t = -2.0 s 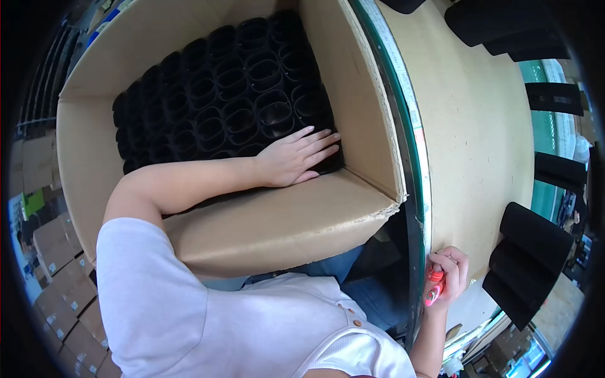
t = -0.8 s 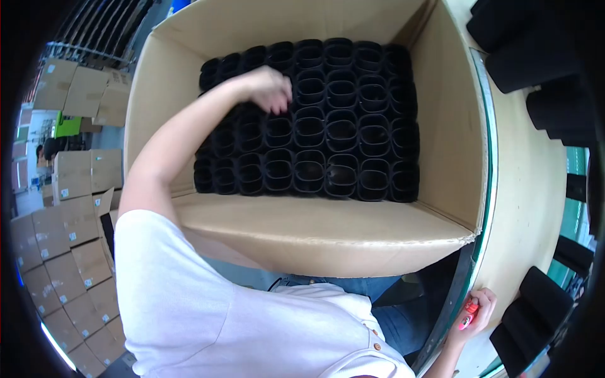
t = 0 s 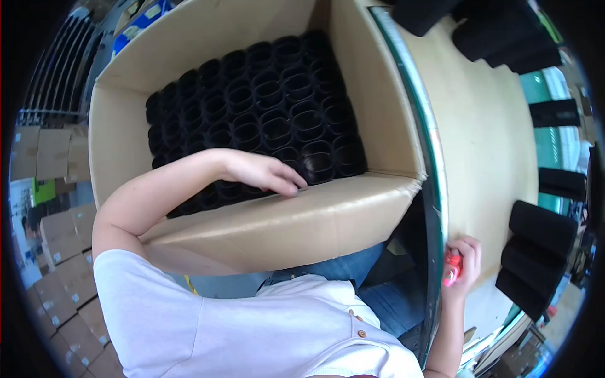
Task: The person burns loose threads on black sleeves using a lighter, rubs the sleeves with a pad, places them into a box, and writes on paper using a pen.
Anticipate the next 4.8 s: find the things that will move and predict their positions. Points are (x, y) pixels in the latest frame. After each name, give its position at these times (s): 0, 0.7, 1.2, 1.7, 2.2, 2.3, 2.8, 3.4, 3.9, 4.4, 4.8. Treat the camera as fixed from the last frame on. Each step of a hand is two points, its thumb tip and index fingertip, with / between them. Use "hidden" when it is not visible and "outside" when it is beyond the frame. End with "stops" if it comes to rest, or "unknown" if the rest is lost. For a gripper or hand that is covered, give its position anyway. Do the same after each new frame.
pink lighter: (452, 272) outside (499, 340) (507, 318) hidden hidden (458, 363) (445, 291) (441, 292) (442, 367) outside
flat cardboard sheet: hidden (504, 356) (504, 356) (510, 347) hidden hidden hidden (110, 122) (209, 82) hidden hidden
left hand: (292, 189)/(301, 183) (430, 279)/(439, 256) (339, 231)/(338, 196) (423, 261)/(432, 233) unknown
right hand: (445, 250)/(451, 247) outside (498, 339)/(495, 339) (506, 325)/(505, 326) unknown

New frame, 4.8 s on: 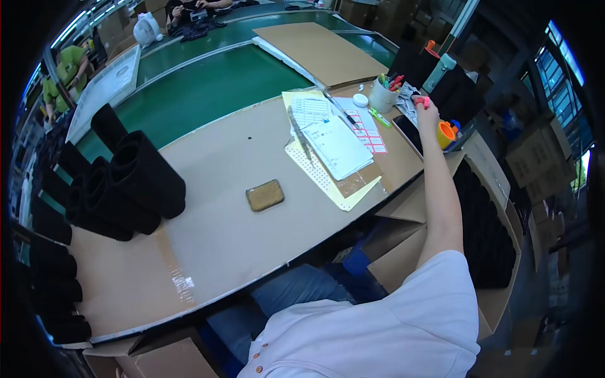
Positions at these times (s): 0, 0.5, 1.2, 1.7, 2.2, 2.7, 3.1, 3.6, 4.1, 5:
pink lighter: (423, 102) (406, 106) (402, 102) (237, 150) (140, 359) (144, 362) (179, 345) (210, 300) (200, 302) (203, 294)
small white packets: hidden hidden hidden (186, 172) outside stops
black fabric sleeve: hidden hidden hidden hidden hidden (111, 367) (151, 339) (171, 323) (174, 317) (199, 342)
left hand: (114, 318)/(103, 306) outside/(131, 374) outside (199, 368)/(199, 361) unknown
right hand: (418, 104)/(413, 99) (408, 111)/(412, 112) (397, 107)/(399, 102) (217, 178)/(192, 155) (149, 368)/(131, 363) (142, 358)/(123, 360) (178, 354)/(162, 339) (210, 312)/(199, 294) (197, 315)/(193, 301) (196, 308)/(194, 303)

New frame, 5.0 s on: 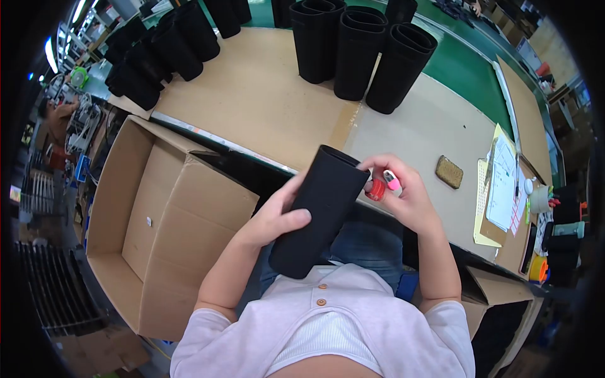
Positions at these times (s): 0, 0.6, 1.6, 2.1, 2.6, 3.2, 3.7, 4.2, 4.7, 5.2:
pink lighter: (392, 183) (369, 191) (373, 219) (389, 192) (410, 197) (425, 139) (375, 224) (401, 234) (371, 231) (404, 226)
black fabric sleeve: (319, 212) (316, 184) (315, 181) (328, 185) (331, 163) (327, 111) (329, 162) (323, 148) (293, 181) (313, 206)
left hand: (309, 220)/(322, 170) (315, 214)/(333, 175) (317, 207)/(335, 176) (326, 211)/(329, 172) (345, 185)/(318, 130) (335, 126)/(304, 82) (346, 188)/(312, 127) (335, 165)/(317, 129) (313, 215)/(293, 148) (335, 239)/(310, 171)
right hand: (368, 186)/(371, 180) (360, 198)/(369, 178) (344, 217)/(363, 190) (358, 213)/(365, 172) (365, 223)/(368, 143) (390, 142)/(378, 78) (339, 222)/(353, 148) (356, 210)/(368, 168) (344, 222)/(351, 214) (375, 246)/(370, 245)

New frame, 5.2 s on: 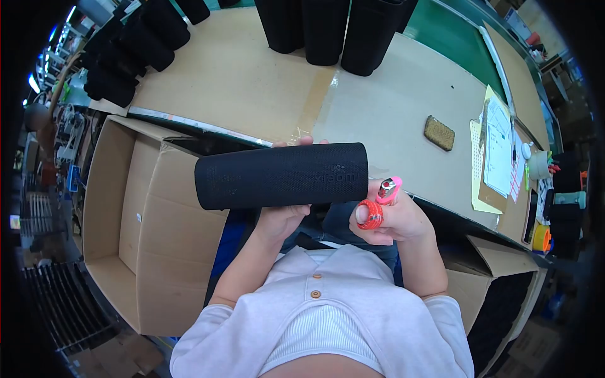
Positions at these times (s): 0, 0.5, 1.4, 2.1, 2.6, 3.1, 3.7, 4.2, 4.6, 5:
pink lighter: (389, 190) (387, 195) (349, 239) (322, 233) (537, 318) (561, 266) (455, 18) (486, 205) (455, 211) (390, 197)
black fabric sleeve: (282, 176) (280, 177) (271, 133) (262, 133) (549, 288) hidden hidden hidden hidden hidden
black fabric sleeve: outside outside outside outside outside outside (446, 6) (399, 144) (365, 190) (319, 177)
left hand: (312, 211)/(278, 139) (311, 213)/(279, 135) (255, 160)/(289, 111) (238, 127)/(293, 113) (403, 236)/(421, 217) (377, 153)/(389, 142) (337, 130)/(350, 126) (386, 177)/(382, 99) (353, 214)/(359, 141) (325, 205)/(347, 149)
right hand: (355, 215)/(350, 215) (352, 218)/(341, 211) (312, 251)/(290, 204) (299, 211)/(277, 178) (533, 308)/(544, 302) (558, 271)/(567, 264) (456, 21)/(459, 12) (443, 191)/(456, 157) (406, 210)/(419, 186) (363, 209)/(390, 181)

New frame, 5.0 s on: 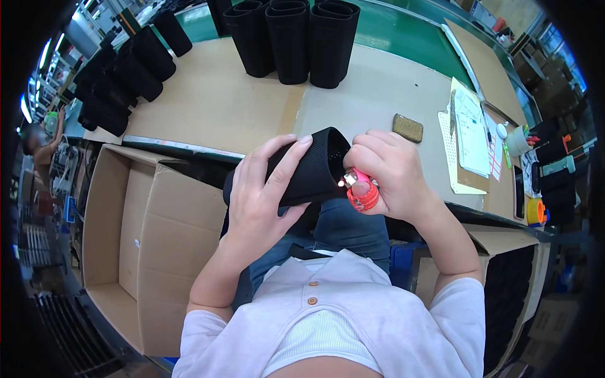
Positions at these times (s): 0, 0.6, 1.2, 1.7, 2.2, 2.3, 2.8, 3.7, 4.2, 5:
pink lighter: (355, 178) (352, 174) (384, 167) (364, 188) (400, 194) (380, 180) (351, 177) (356, 140) (378, 4) (367, 147)
black fabric sleeve: (293, 172) (287, 167) (304, 161) (281, 151) (297, 178) (298, 204) (307, 176) (304, 100) (231, 73) (233, 70)
black fabric sleeve: outside outside outside outside outside outside outside outside (361, 5) (309, 140)
left hand: (303, 198)/(310, 140) (292, 189)/(302, 138) (308, 190)/(290, 131) (268, 168)/(254, 132) (246, 174)/(266, 146) (256, 178)/(318, 182) (314, 205)/(323, 158) (297, 129)/(296, 77) (246, 102)/(206, 82) (315, 163)/(322, 107)
right hand: (333, 192)/(354, 165) (330, 186)/(353, 163) (335, 188)/(328, 165) (346, 202)/(344, 206) (364, 187)/(367, 182) (352, 186)/(351, 176) (338, 182)/(352, 170) (337, 124)/(331, 108) (377, 9)/(377, 3) (349, 158)/(367, 132)

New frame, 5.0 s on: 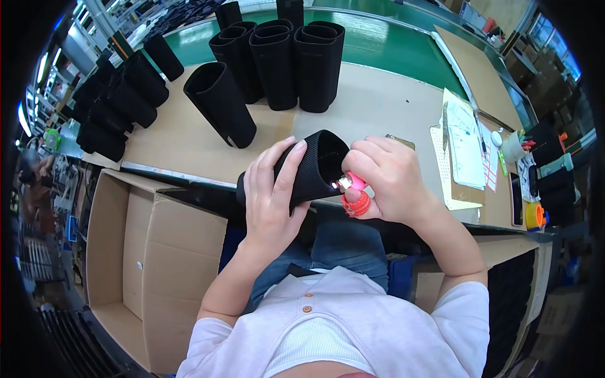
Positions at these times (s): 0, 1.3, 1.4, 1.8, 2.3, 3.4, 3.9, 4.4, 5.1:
pink lighter: (352, 182) (396, 203) (392, 201) (379, 187) (370, 192) (333, 184) (412, 142) (363, 185) (361, 185)
black fabric sleeve: (298, 172) (299, 177) (297, 179) (304, 213) (308, 210) (290, 181) (297, 199) (292, 196) (285, 188)
brown rectangular pad: (402, 143) (402, 143) (402, 143) (402, 143) (402, 143) (402, 143) (397, 148) (334, 167) (333, 164)
left hand: (304, 196)/(305, 145) (289, 212)/(260, 155) (277, 207)/(255, 158) (270, 185)/(333, 196) (299, 206)/(303, 164) (300, 219)/(308, 181) (305, 210)/(292, 167) (308, 204)/(294, 163) (301, 207)/(287, 161)
right hand: (334, 194)/(352, 167) (364, 200)/(368, 191) (362, 195)/(365, 191) (352, 191)/(344, 176) (354, 199)/(349, 169) (318, 190)/(330, 173) (410, 149)/(409, 139) (342, 175)/(342, 154) (329, 177)/(321, 158)

